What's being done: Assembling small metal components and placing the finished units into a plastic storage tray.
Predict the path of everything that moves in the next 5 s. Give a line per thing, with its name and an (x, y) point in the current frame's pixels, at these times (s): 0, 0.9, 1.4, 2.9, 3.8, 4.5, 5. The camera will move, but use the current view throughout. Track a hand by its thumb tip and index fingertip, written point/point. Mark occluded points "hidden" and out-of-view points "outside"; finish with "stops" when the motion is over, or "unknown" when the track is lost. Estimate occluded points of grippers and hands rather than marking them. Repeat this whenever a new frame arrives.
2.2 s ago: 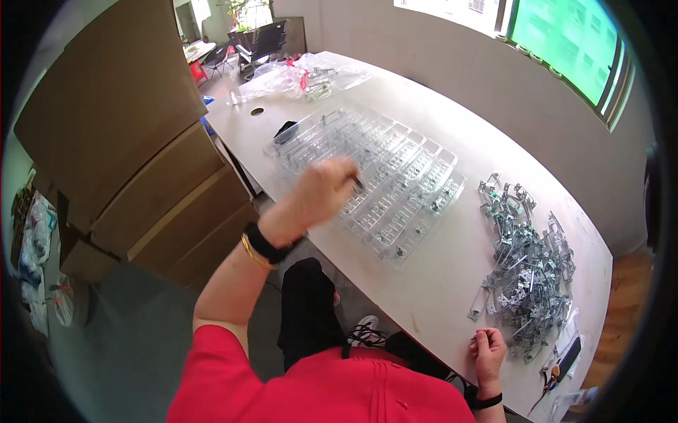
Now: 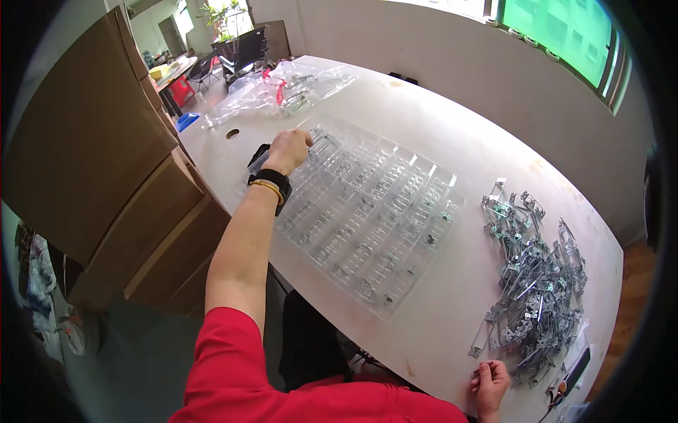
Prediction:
rectangular metal bracket: (481, 336) (481, 336) (481, 336) (455, 351) (453, 360) (450, 348) (446, 343)
left hand: (301, 146)/(308, 142) (314, 166)/(314, 164) (420, 321)/(424, 311) (426, 383)/(446, 367) (436, 368)/(441, 360) (441, 342)/(441, 317) (443, 366)/(449, 345)
right hand: (484, 364)/(483, 367) (483, 366)/(481, 366) (477, 380)/(475, 380) (484, 395)/(486, 391) (481, 384)/(483, 382) stops

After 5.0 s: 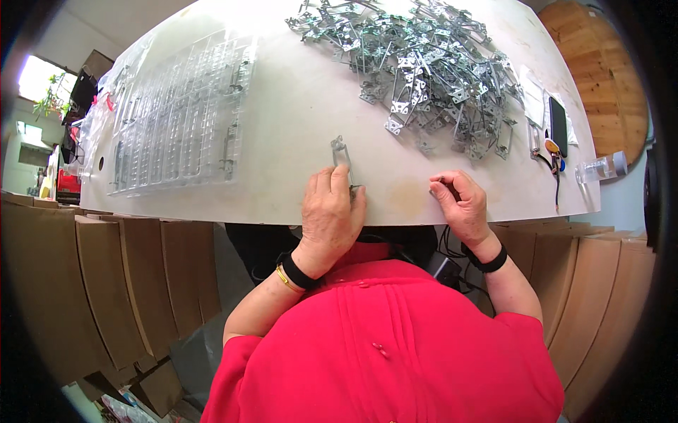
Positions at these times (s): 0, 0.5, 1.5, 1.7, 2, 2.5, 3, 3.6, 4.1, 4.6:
rectangular metal bracket: (343, 165) (367, 178) (377, 197) (370, 193) (366, 186) (368, 180) stops
thin metal pin tool: (440, 185) (441, 182) (430, 183) (418, 182) (411, 176) (408, 166) stops
left hand: (364, 189)/(345, 164) (348, 194)/(349, 187) (366, 224)/(366, 208) (348, 190)/(347, 184) (351, 189)/(345, 175) (356, 186)/(351, 170) (357, 187)/(352, 171) (357, 189)/(354, 172) (358, 196)/(353, 170) (358, 196)/(353, 170)
right hand: (433, 185)/(436, 181) (435, 184)/(436, 180) (425, 188)/(423, 180) (416, 188)/(414, 178) (410, 181)/(411, 174) (403, 166)/(408, 164) stops

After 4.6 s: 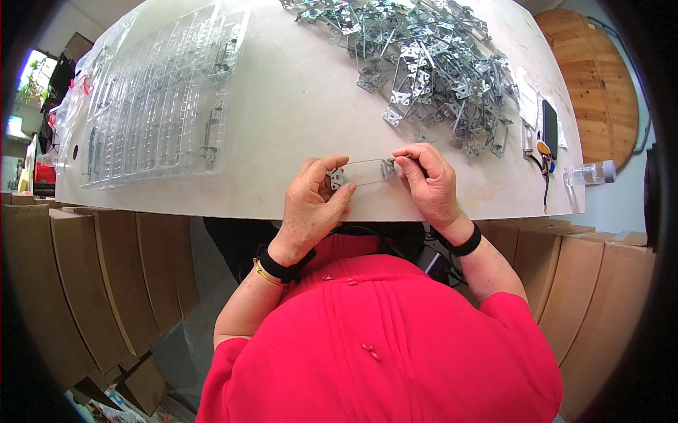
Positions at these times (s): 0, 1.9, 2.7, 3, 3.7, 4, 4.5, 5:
thin metal pin tool: (403, 158) (402, 158) (401, 160) (401, 159) (399, 162) (399, 167) (394, 174) (381, 193)
left hand: (350, 188)/(346, 160) (348, 182)/(331, 153) (348, 183)/(333, 156) (348, 183)/(333, 156) (347, 182)/(333, 155) (348, 182)/(334, 156) (344, 178)/(331, 148) (346, 175)/(332, 145)
right hand: (398, 159)/(399, 155) (402, 159)/(399, 154) (396, 164)/(398, 159) (395, 163)/(398, 159) (391, 165)/(401, 164) (399, 161)/(407, 163) (394, 167)/(398, 168) (381, 191)/(382, 188)

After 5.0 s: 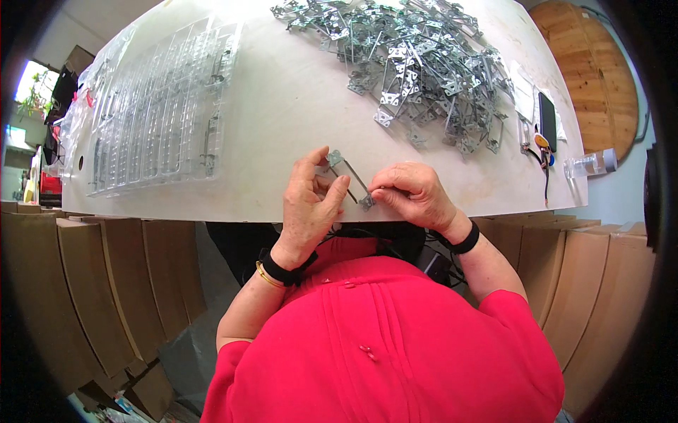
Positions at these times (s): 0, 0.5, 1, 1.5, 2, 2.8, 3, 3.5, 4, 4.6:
rectangular metal bracket: (351, 180) (356, 180) (361, 183) (355, 177) (347, 172) (358, 186) (361, 186) stops
thin metal pin tool: (375, 194) (381, 167) (380, 170) (385, 170) (386, 165) (400, 155) (399, 159) stops
left hand: (341, 177)/(326, 149) (343, 175)/(338, 151) (354, 176)/(351, 151) (361, 194)/(352, 151) (344, 190)/(337, 153) (354, 199)/(354, 167) (357, 200)/(358, 167) (359, 204)/(359, 171) stops
right hand: (376, 192)/(375, 188) (384, 172)/(376, 161) (382, 175)/(376, 165) (383, 175)/(384, 167) (384, 170)/(382, 161) (396, 159)/(396, 152) (393, 163)/(394, 156) stops

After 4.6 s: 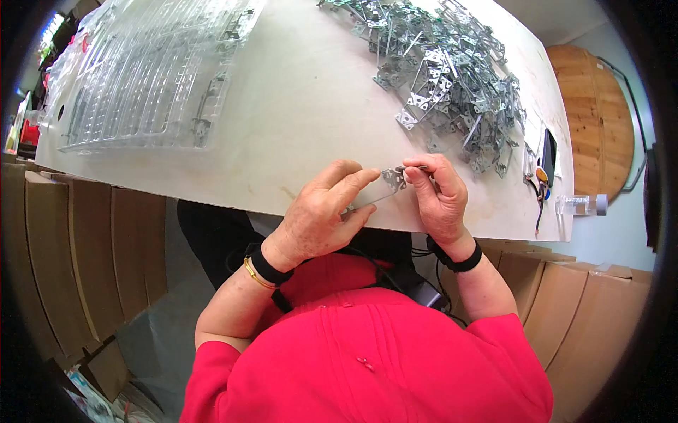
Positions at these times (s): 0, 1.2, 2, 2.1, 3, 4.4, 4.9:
rectangular metal bracket: (373, 191) (371, 190) (372, 188) (371, 187) (366, 181) stops
left hand: (365, 210)/(378, 170) (365, 207)/(377, 170) (364, 205)/(375, 168) (364, 205)/(374, 167) (363, 196)/(368, 162) stops

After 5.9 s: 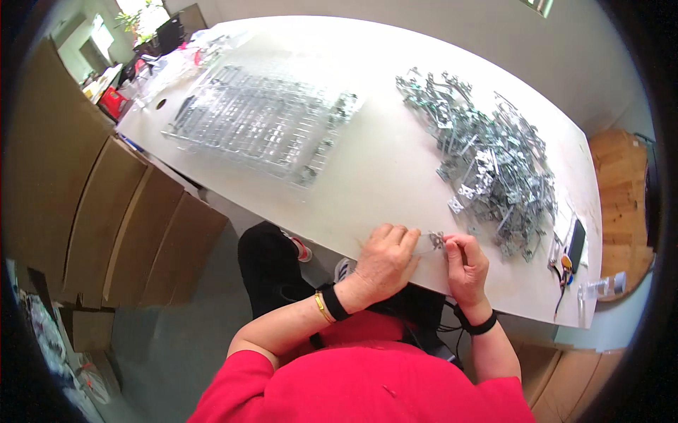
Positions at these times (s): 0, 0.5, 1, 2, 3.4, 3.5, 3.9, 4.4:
rectangular metal bracket: (423, 244) (434, 250) (437, 244) (389, 226) (396, 209) (373, 194) (218, 131) (174, 124)
thin metal pin tool: (448, 241) (450, 249) (457, 247) (459, 249) hidden hidden hidden hidden
left hand: (414, 256)/(415, 232) (423, 257)/(425, 235) (431, 255)/(435, 228) (360, 243)/(359, 220) (370, 232)/(377, 224) (350, 215)/(354, 208) (211, 153)/(211, 146) (168, 137)/(167, 132)
right hand: (448, 245)/(450, 243) (453, 246)/(452, 248) (470, 241)/(465, 243) (464, 243)/(462, 244) (465, 235)/(464, 241) stops

